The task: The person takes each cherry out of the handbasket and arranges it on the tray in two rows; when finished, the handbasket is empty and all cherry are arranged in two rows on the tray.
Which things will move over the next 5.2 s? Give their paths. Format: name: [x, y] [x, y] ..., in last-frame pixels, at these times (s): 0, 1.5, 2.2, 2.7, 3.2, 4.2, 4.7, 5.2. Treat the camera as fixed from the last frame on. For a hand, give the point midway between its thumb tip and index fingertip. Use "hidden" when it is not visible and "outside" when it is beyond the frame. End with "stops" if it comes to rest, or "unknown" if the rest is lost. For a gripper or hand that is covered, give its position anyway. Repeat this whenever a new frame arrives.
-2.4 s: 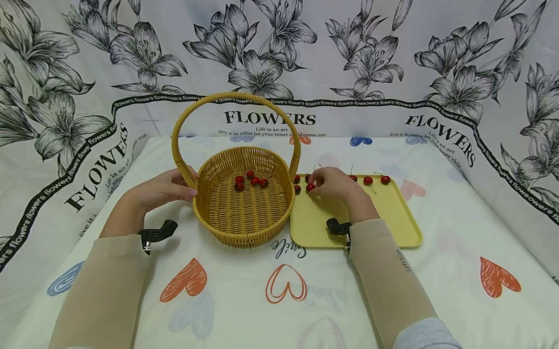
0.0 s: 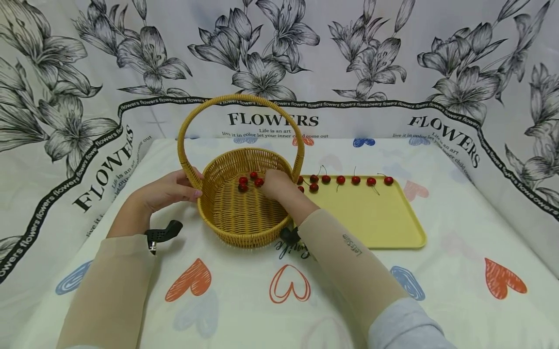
red cherry: hidden [277, 177] [322, 168] [327, 180] [328, 187] stops
right hand: [258, 188] [271, 180] [315, 169] [322, 183] [321, 190] [321, 180] [308, 168] [275, 176]

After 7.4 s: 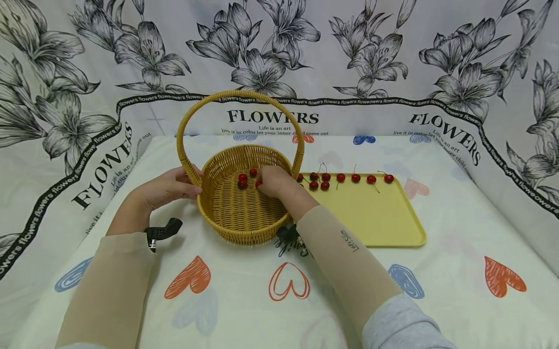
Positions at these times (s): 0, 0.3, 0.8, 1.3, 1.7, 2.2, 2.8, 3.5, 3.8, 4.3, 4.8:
red cherry: [259, 180] [256, 180] [248, 174] [262, 176] [286, 172] [321, 163] [342, 175] [340, 185] stops
right hand: [250, 185] [248, 183] [241, 175] [255, 177] [279, 173] [314, 164] [337, 176] [335, 185] [335, 182] [321, 164] [283, 170]

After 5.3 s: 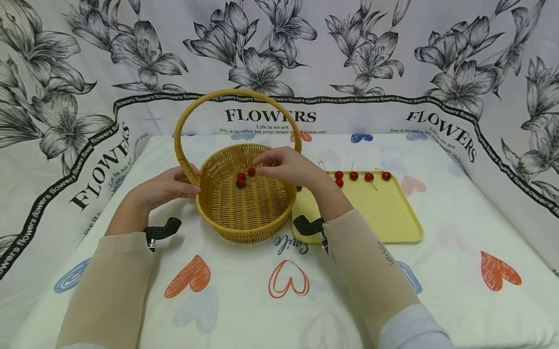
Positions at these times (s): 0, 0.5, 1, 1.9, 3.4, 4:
dark red cherry: [241, 183] [241, 183] [242, 184] [246, 184] [285, 173] [332, 160]
right hand: [248, 168] [234, 180] [231, 186] [239, 190] [279, 177] [326, 162]

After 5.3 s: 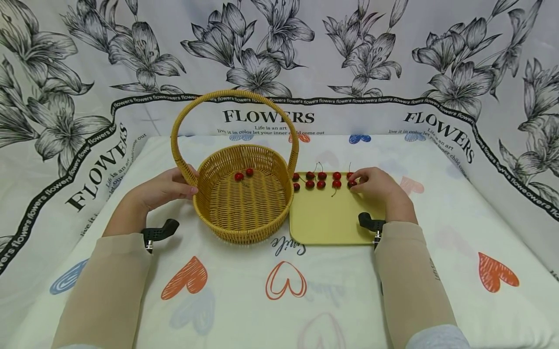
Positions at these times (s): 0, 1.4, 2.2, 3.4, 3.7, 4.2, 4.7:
red cherry: [238, 176] [238, 176] [238, 176] [237, 177] [238, 179] [233, 175] [234, 166]
right hand: [345, 185] [280, 167] [226, 156] [230, 177] [230, 180] [227, 179] [228, 169]

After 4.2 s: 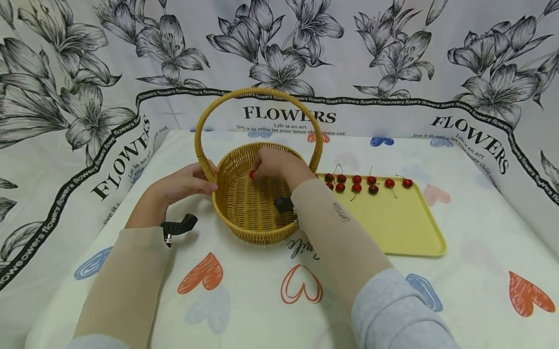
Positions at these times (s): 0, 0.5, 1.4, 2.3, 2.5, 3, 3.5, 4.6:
red cherry: [252, 174] [255, 165] [316, 175] [381, 170] [386, 176] [388, 188] [388, 189] hidden
right hand: [245, 176] [249, 168] [310, 175] [376, 172] [382, 177] [383, 188] [385, 188] [341, 151]

